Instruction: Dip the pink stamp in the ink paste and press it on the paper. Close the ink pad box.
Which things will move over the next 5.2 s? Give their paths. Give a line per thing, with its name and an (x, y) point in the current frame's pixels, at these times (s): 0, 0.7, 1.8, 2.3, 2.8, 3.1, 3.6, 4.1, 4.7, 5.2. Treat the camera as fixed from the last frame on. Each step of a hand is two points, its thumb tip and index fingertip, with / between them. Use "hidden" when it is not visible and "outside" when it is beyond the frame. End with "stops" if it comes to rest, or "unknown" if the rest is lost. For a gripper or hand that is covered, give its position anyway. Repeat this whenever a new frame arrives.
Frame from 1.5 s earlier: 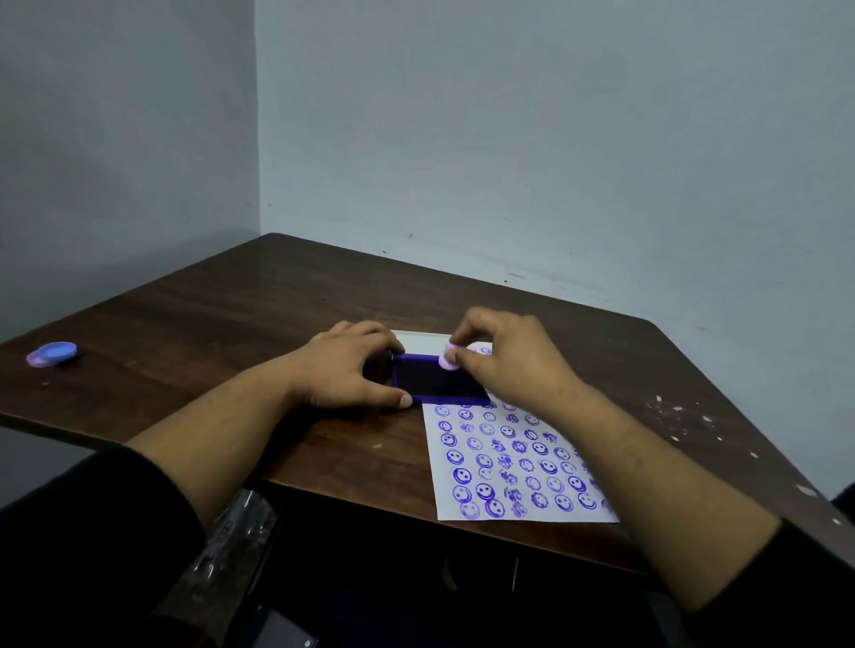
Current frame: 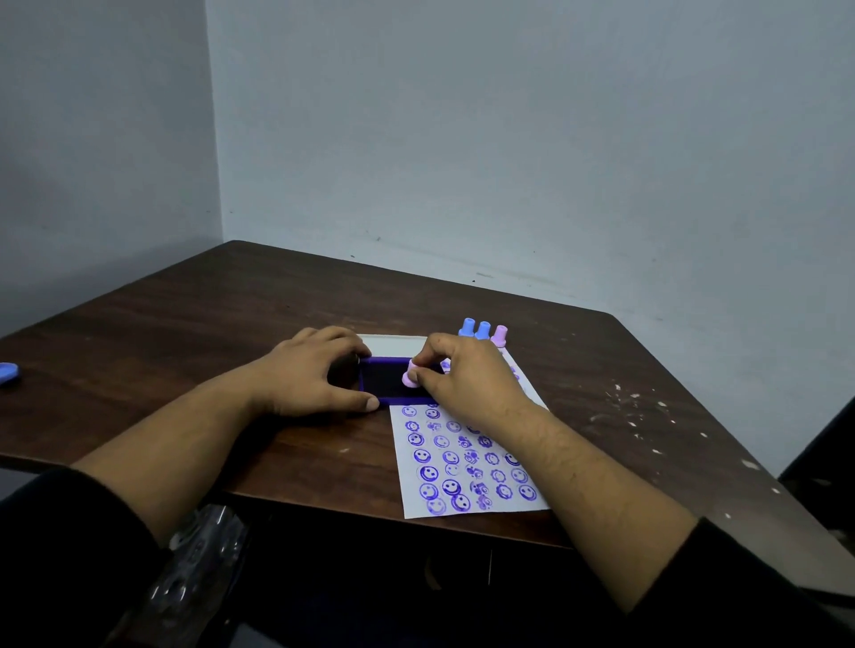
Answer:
pink stamp: (413, 375) (467, 330) (507, 499) (507, 501) (508, 501) (509, 501) (512, 331) (457, 297) (446, 332) (449, 331)
right hand: (410, 372)/(416, 372) (473, 331)/(479, 327) (516, 507)/(517, 498) (512, 506)/(519, 503) (513, 507)/(518, 503) (517, 509)/(518, 505) (507, 333)/(519, 334) (460, 295)/(463, 299) (449, 325)/(453, 325) (454, 323)/(450, 322)

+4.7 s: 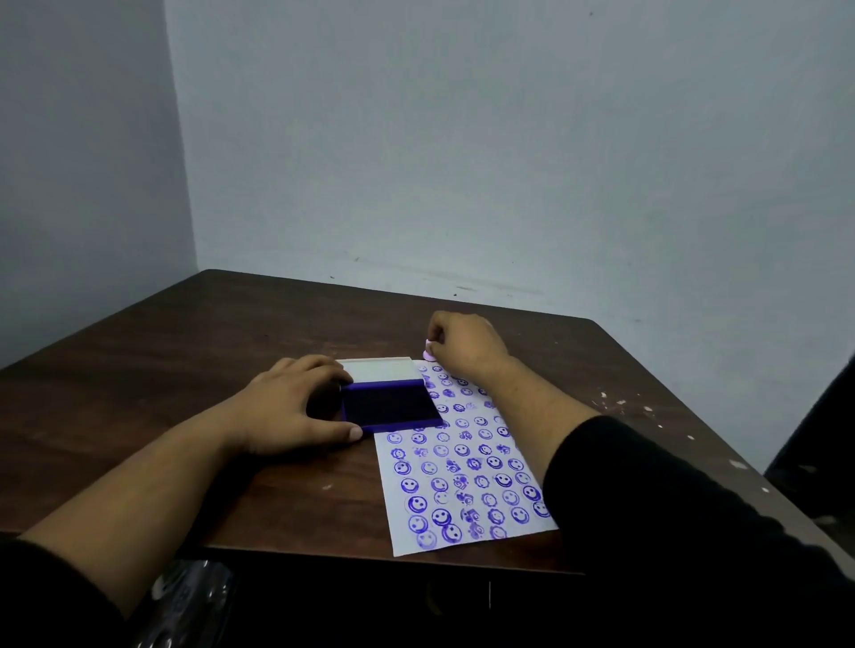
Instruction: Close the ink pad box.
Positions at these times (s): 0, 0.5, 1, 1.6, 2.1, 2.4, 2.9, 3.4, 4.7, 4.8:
purple ink pad box with white lid: (389, 401) (390, 401) (389, 401) (390, 402) (388, 397) (388, 397) (392, 403) (390, 405) (468, 430) (466, 434)
left hand: (359, 427)/(354, 373) (359, 428)/(354, 375) (360, 428)/(354, 376) (359, 429)/(353, 376) (359, 434)/(346, 326) (359, 434)/(336, 313) (359, 433)/(352, 331) (357, 430)/(357, 351) (374, 411)/(386, 395) (375, 412)/(385, 389)
right hand: (431, 344)/(435, 344) (436, 341)/(432, 340) (398, 324)/(396, 319) (390, 349)/(372, 344) (401, 334)/(378, 326) (412, 343)/(392, 331) (423, 389)/(407, 375) (408, 427)/(397, 388) (490, 462)/(486, 401) (486, 467)/(484, 404)

